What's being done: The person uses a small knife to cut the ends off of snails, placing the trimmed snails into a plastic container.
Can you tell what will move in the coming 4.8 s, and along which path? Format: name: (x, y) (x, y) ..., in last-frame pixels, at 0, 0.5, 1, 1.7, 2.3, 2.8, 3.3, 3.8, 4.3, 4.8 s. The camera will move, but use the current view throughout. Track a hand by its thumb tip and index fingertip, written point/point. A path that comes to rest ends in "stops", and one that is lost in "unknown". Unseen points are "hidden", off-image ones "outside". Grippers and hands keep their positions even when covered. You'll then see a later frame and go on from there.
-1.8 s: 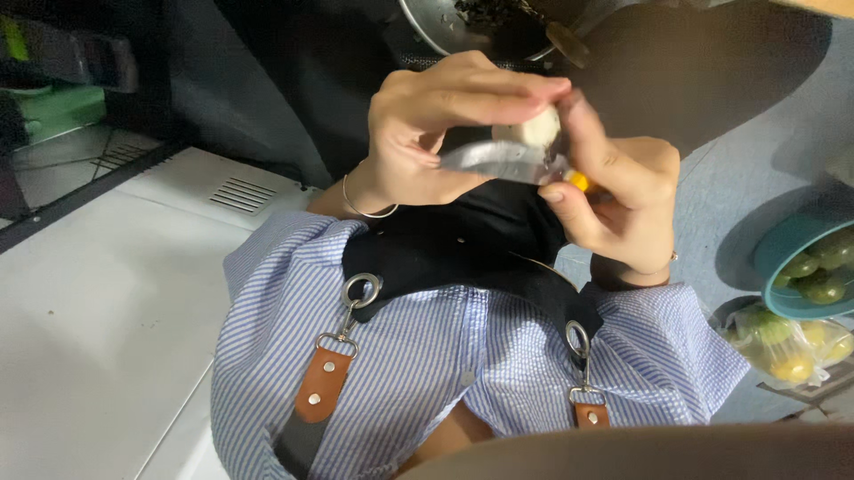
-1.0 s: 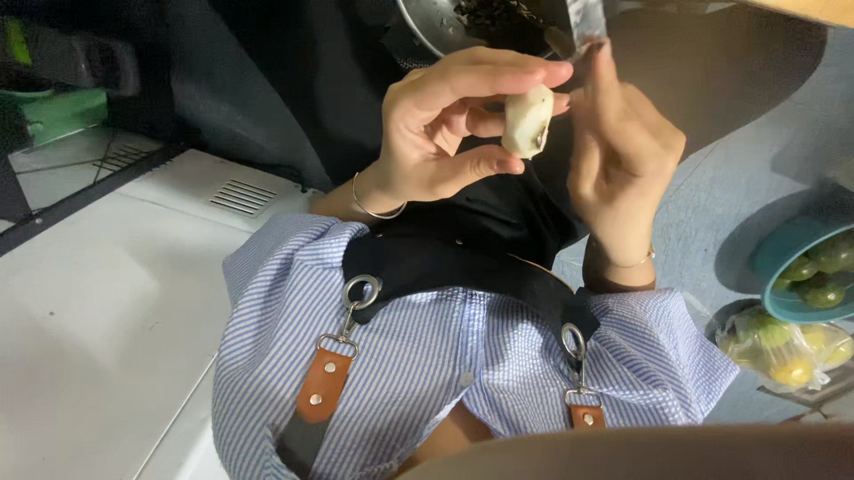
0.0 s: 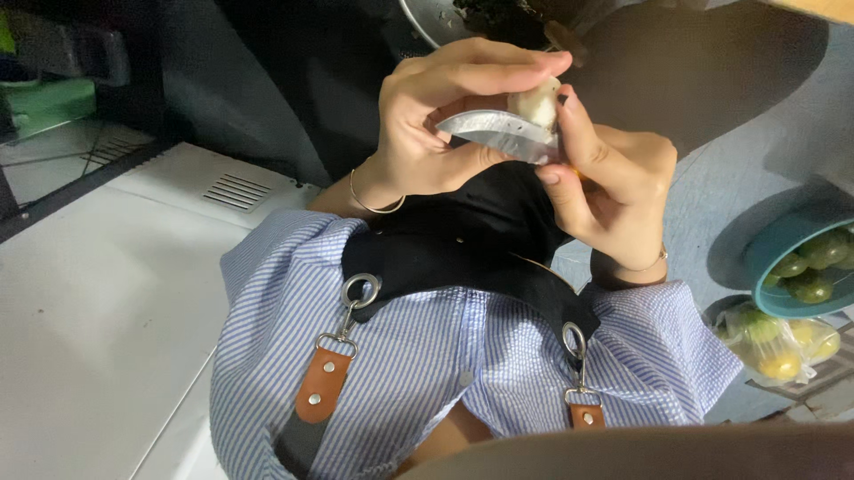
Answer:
small knife with yellow handle: (523, 140) (539, 135) (524, 146) outside outside outside outside outside (653, 26) (787, 117)
peeled white water chestnut: (536, 104) (549, 112) (536, 119) outside outside outside outside (509, 11) (592, 25) (565, 71)
left hand: (534, 157)/(537, 87) (543, 165)/(548, 98) (532, 171)/(538, 103) (483, 8)/outside (535, 15)/outside outside (518, 2)/outside (521, 72)/outside (562, 105)/outside (537, 146)/(569, 13)
right hand: (550, 166)/(557, 105) (565, 167)/(563, 110) (549, 175)/(552, 111) (574, 74)/(566, 9) (521, 52)/outside (566, 21)/outside (556, 16)/outside (545, 42)/outside (576, 41)/(580, 2) (613, 95)/(618, 57)

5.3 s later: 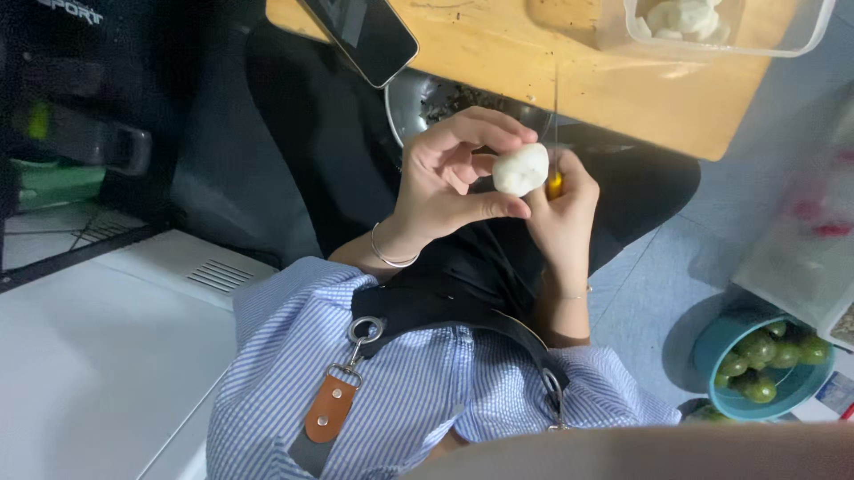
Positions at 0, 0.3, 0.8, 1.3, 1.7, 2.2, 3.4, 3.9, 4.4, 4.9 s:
small knife with yellow handle: (555, 153) (681, 222) (685, 224) (556, 210) (532, 225) (620, 217) (525, 252) (501, 235) (526, 234) (511, 236)
peeled white water chestnut: (520, 169) (534, 188) (541, 188) (540, 179) (538, 185) (537, 190) (515, 197) (508, 195) (514, 194) (517, 205)
left hand: (527, 219)/(518, 145) (534, 238)/(545, 170) (538, 236)/(546, 166) (539, 225)/(533, 185) (546, 234)/(532, 173) (535, 228)/(522, 213) (495, 242)/(526, 161) (500, 221)/(510, 179) (484, 217)/(518, 177) (493, 217)/(533, 193)
right hand: (534, 178)/(532, 171) (572, 206)/(599, 169) (584, 193)/(593, 172) (570, 242)/(586, 165) (551, 245)/(568, 187) (615, 255)/(589, 163) (545, 269)/(561, 195) (524, 251)/(522, 202) (538, 250)/(552, 186) (532, 249)/(529, 202)

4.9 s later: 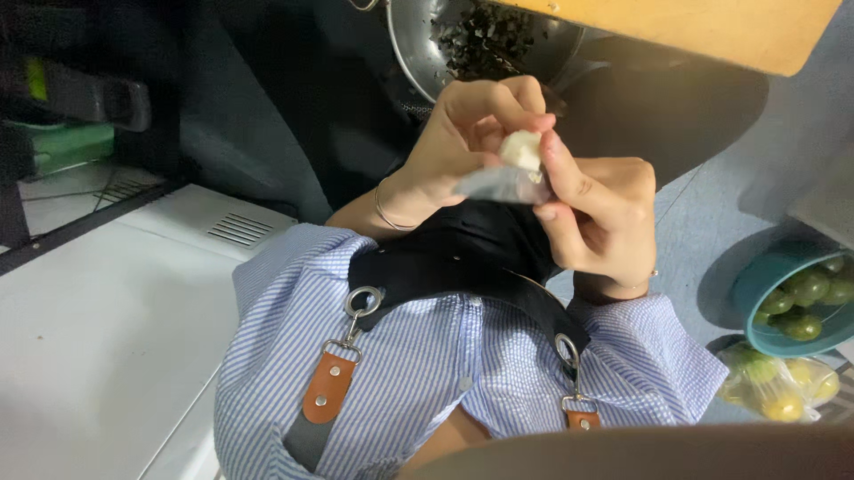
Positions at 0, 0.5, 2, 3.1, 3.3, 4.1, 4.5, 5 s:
small knife with yellow handle: (520, 187) (512, 167) (579, 163) (534, 176) (507, 175) (579, 118) (608, 114) (641, 132)
peeled white water chestnut: (522, 153) (527, 149) (519, 137) (515, 133) (515, 139) (504, 136) (525, 124) (533, 138)
left hand: (490, 172)/(543, 135) (504, 189)/(542, 129) (501, 190)/(517, 111) (495, 194)/(509, 114) (512, 206)/(511, 126) (503, 199)/(503, 111) (553, 142)/(532, 94) (569, 173)/(548, 100)
right hand: (546, 202)/(543, 144) (547, 194)/(541, 140) (600, 200)/(613, 109) (559, 206)/(565, 117) (537, 200)/(539, 132) (571, 177)/(594, 123) (589, 166)/(553, 113) (569, 165)/(571, 135)

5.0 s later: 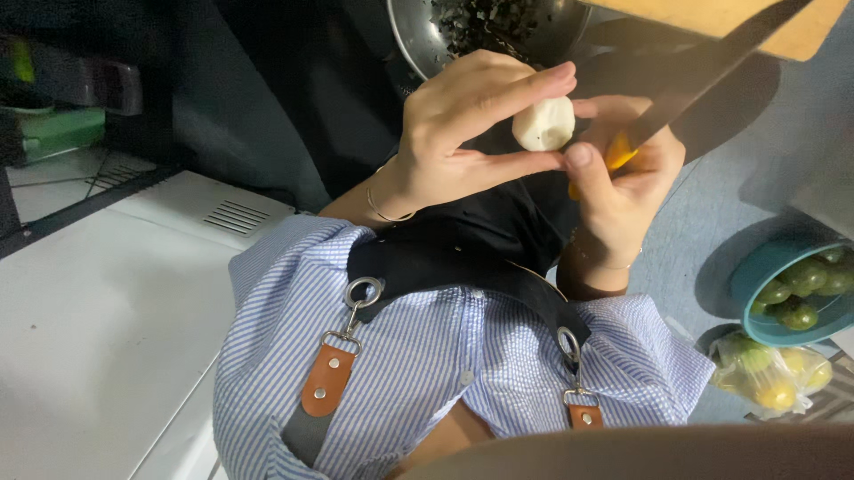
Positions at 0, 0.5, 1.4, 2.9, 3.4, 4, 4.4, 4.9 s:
small knife with yellow handle: (657, 117) (549, 153) (505, 108) (547, 117) (621, 125) (637, 105) (650, 134) (629, 151)
peeled white water chestnut: (543, 123) (525, 124) (505, 103) (548, 82) (551, 98) (512, 68) (533, 89) (541, 121)
left hand: (579, 160)/(560, 80) (550, 193)/(526, 119) (536, 166)/(506, 89) (524, 134)/(526, 59) (527, 144)/(531, 79) (482, 77)/(505, 44) (503, 129)/(512, 91) (524, 179)/(511, 132)
right hand: (579, 152)/(581, 121) (572, 188)/(570, 107) (534, 167)/(534, 101) (554, 159)/(593, 80) (600, 200)/(597, 73) (573, 97)/(585, 156) (597, 126)/(590, 111) (642, 196)/(609, 185)

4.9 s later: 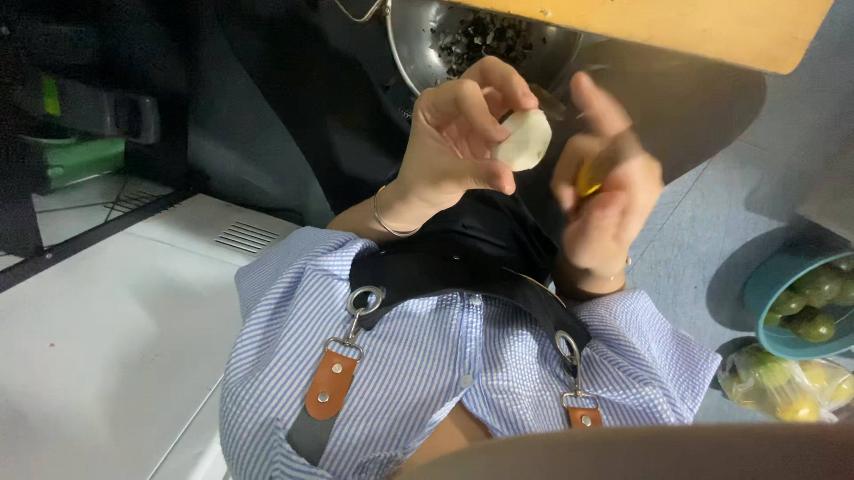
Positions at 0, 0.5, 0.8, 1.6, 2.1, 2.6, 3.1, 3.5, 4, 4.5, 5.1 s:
small knife with yellow handle: (603, 163) (510, 171) (516, 184) (576, 71) (521, 176) (501, 149) (552, 62) (597, 92) (548, 101) (515, 109) (564, 123)
peeled white water chestnut: (522, 139) (516, 135) (517, 145) (505, 129) (516, 132) (520, 130) (494, 122) (490, 94) hidden hidden hidden
left hand: (510, 191)/(495, 149) (508, 198)/(487, 156) (502, 191)/(492, 164) (486, 172)/(479, 124) (525, 168)/(513, 112) (506, 204)/(509, 123) (462, 134)/(503, 102) (486, 108)/(494, 68) outside outside (526, 128)/(547, 42)
right hand: (614, 202)/(590, 195) (539, 195)/(539, 138) (536, 204)/(542, 142) (568, 141)/(581, 89) (541, 199)/(561, 120) (529, 179)/(530, 138) (556, 140)/(549, 88) (548, 107)/(541, 108) (526, 112)/(516, 106) (495, 129)/(484, 122) (573, 163)/(590, 83)

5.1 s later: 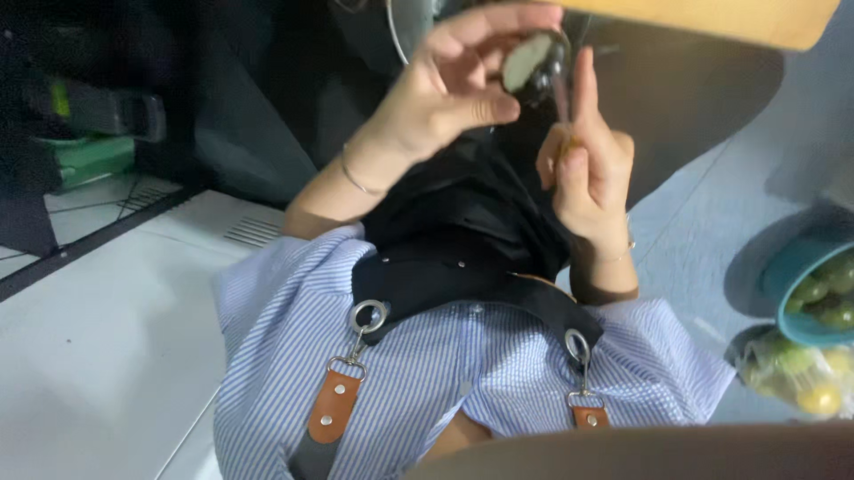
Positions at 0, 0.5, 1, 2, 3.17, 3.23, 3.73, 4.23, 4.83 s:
small knife with yellow handle: (563, 109) (517, 176) (498, 157) (531, 81) hidden hidden hidden (603, 24) hidden
dark-skinned water chestnut: (535, 65) (524, 131) (510, 131) (482, 121) (442, 89) (444, 89) (448, 87) (444, 110) (471, 93)
left hand: (523, 116)/(543, 23) (523, 185)/(547, 99) (499, 170)/(525, 99) (475, 148)/(488, 92) (430, 92)/(438, 77) (433, 92)/(439, 78) (439, 99)/(452, 68) (437, 121)/(451, 90) (455, 100)/(472, 71)
right hand: (573, 153)/(591, 66) (532, 191)/(551, 118) (522, 179)/(526, 130) (540, 130)/(545, 76) (654, 70)/(657, 71) (655, 77)/(655, 78) (531, 123)/(515, 116) (618, 43)/(617, 59) (526, 80)/(531, 73)

